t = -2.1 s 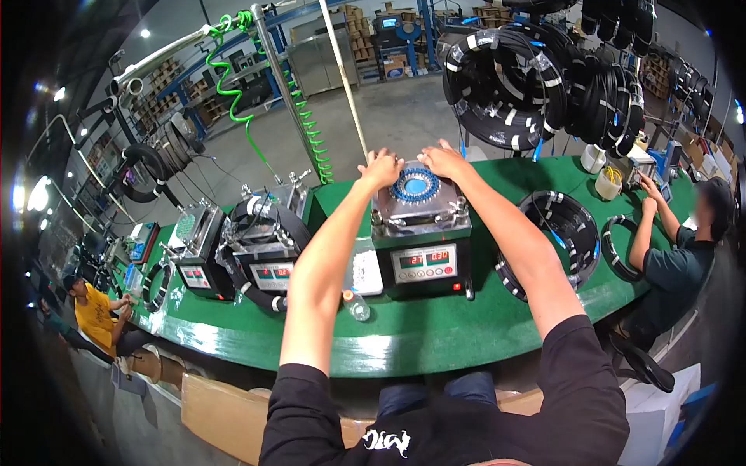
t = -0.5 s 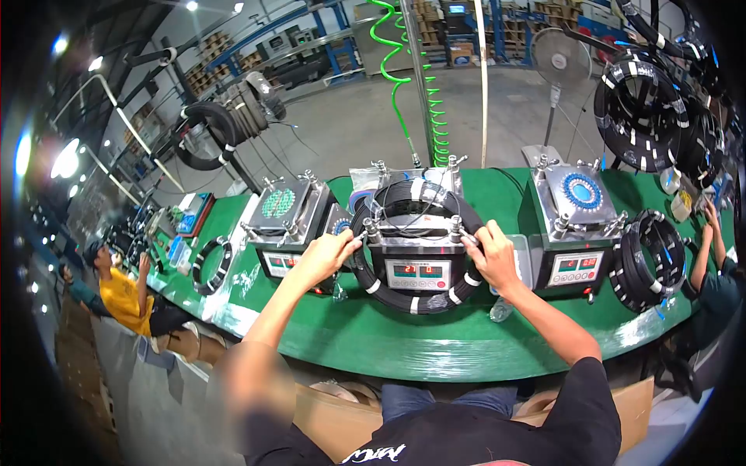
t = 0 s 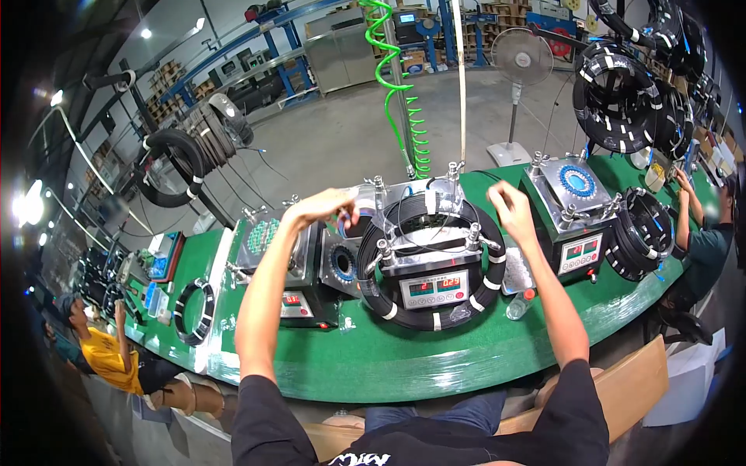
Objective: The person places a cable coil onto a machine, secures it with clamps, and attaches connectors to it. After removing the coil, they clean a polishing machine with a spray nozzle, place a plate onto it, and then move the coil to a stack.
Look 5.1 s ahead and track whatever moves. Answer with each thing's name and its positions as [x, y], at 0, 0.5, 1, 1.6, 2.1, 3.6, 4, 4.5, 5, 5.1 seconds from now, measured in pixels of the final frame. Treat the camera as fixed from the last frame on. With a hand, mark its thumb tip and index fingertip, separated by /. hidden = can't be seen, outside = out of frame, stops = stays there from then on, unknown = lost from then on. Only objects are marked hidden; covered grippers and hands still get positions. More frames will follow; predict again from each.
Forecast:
left hand: [357, 194]/[354, 219] [367, 172]/[373, 181] [380, 185]/[382, 193] [368, 206]/[371, 202] [349, 246]/[372, 265] [381, 286]/[357, 269] stops
right hand: [493, 191]/[491, 199] [454, 158]/[453, 155] [457, 162]/[456, 159] [483, 196]/[470, 196] [501, 215]/[485, 223] [454, 156]/[454, 155] [452, 157]/[451, 152] [448, 161]/[443, 151] [446, 166]/[439, 152] [442, 169]/[433, 155]

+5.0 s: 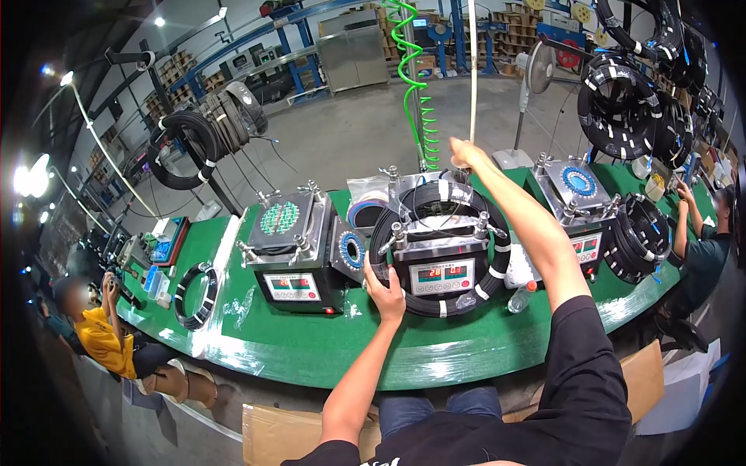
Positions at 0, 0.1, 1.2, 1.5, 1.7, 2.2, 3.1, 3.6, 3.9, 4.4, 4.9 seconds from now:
left hand: [390, 268]/[367, 252] [390, 269]/[367, 253] [381, 160]/[388, 165] [387, 155]/[388, 173] [376, 166]/[383, 166] [390, 159]/[407, 173] [386, 241]/[378, 238] [389, 248]/[380, 245] [415, 252]/[409, 249] [398, 266]/[370, 240] [420, 310]/[413, 298]
right hand: [456, 161]/[451, 148] [453, 164]/[444, 151] [497, 253]/[510, 233] [490, 267]/[511, 250] [491, 267]/[511, 250] [492, 268]/[511, 251] [491, 269]/[512, 251] [491, 270]/[512, 251] [491, 270]/[512, 250] [511, 248]/[515, 247] [500, 227]/[505, 227]

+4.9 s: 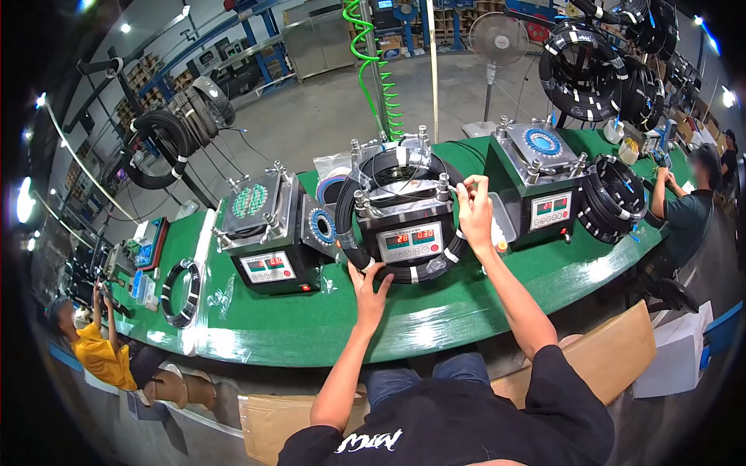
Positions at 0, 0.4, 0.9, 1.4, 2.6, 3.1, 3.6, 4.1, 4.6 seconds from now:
left hand: [391, 276]/[383, 265] [390, 279]/[383, 268] [388, 281]/[384, 273] [389, 281]/[384, 272] [389, 280]/[384, 270] [386, 283]/[385, 269] [383, 141]/[381, 138] [379, 151]/[383, 145] [372, 132]/[364, 127]
right hand: [460, 187]/[465, 186] [450, 204]/[458, 185] [430, 204]/[437, 169] [408, 149]/[402, 140] [403, 144]/[397, 144] [415, 132]/[420, 124] [472, 159]/[471, 157] [473, 169]/[480, 155] [469, 165]/[470, 158]

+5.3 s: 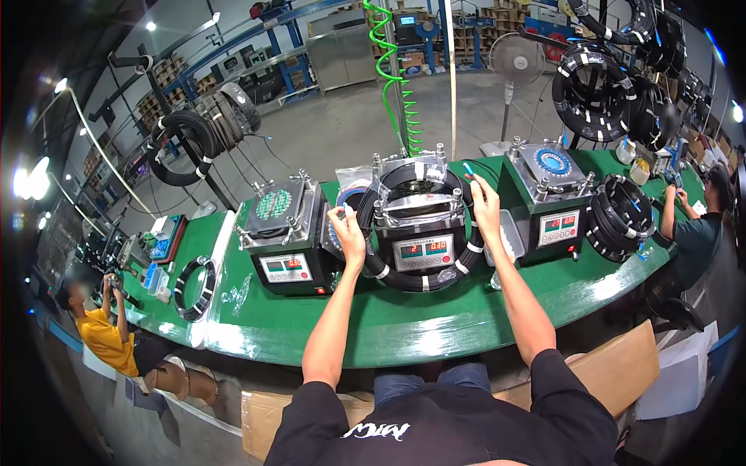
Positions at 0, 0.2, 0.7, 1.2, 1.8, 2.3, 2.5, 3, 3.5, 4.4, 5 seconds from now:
black cable coil with white tape and blue connectors: [420, 227] [419, 219] [481, 198] [563, 196] [569, 197] [573, 200] [559, 203] [562, 200] stops
left hand: [347, 206]/[345, 209] [343, 200]/[341, 203] [384, 168]/[381, 171] [498, 166]/[493, 171] [511, 178]/[505, 181] [502, 118]/[494, 122] [511, 124]/[505, 125] [509, 153]/[505, 145] [515, 173]/[521, 168] [514, 173]/[517, 166] [517, 170]/[516, 162]
right hand: [473, 183]/[471, 175] [475, 174]/[474, 166] [549, 149]/[546, 142] [604, 155]/[600, 153] [599, 164]/[592, 163] [600, 138]/[594, 121] [582, 131]/[572, 121] [562, 135]/[559, 132] [564, 145]/[561, 144] [557, 147]/[551, 144] [557, 149]/[552, 146]

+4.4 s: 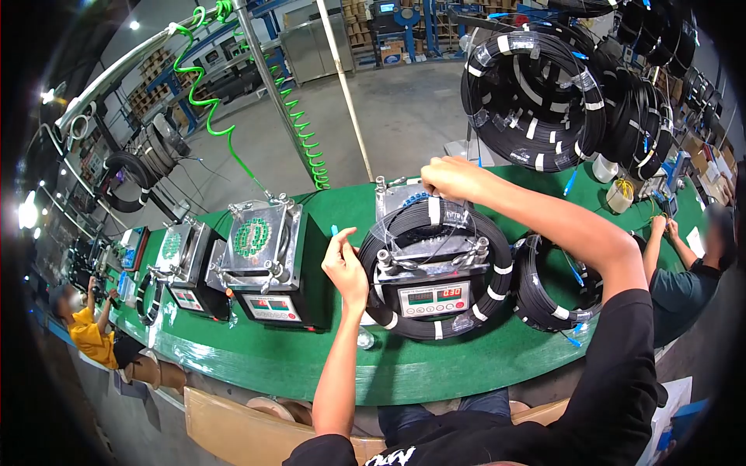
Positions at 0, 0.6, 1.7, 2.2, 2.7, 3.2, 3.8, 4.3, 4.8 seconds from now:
left hand: [345, 240]/[352, 229] [344, 239]/[349, 225] [407, 192]/[403, 190] [413, 190]/[407, 188] [417, 186]/[416, 179] [414, 191]/[414, 186] [414, 191]/[412, 190] [375, 228]/[383, 217] [392, 309]/[353, 293]
right hand: [441, 192]/[431, 186] [441, 194]/[438, 187] [493, 246]/[499, 221] [493, 246]/[500, 222] [496, 257]/[507, 235] [489, 291]/[512, 269] [490, 291]/[512, 269] [500, 281]/[511, 263] [443, 173]/[448, 174]

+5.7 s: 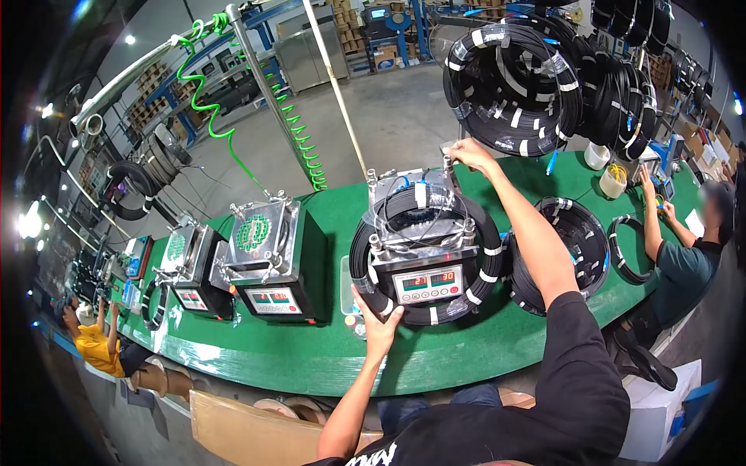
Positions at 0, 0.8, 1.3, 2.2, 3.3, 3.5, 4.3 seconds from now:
left hand: [404, 308]/[351, 285] [401, 317]/[354, 286] [341, 223]/[342, 219] [361, 167]/[368, 168] [363, 166]/[365, 165] [361, 173]/[352, 162] [380, 263]/[376, 260]
right hand: [442, 150]/[451, 160] [441, 148]/[455, 159] [479, 175]/[462, 184] [491, 271]/[499, 262] [464, 300]/[486, 286] [464, 300]/[485, 285] [463, 297]/[484, 281]

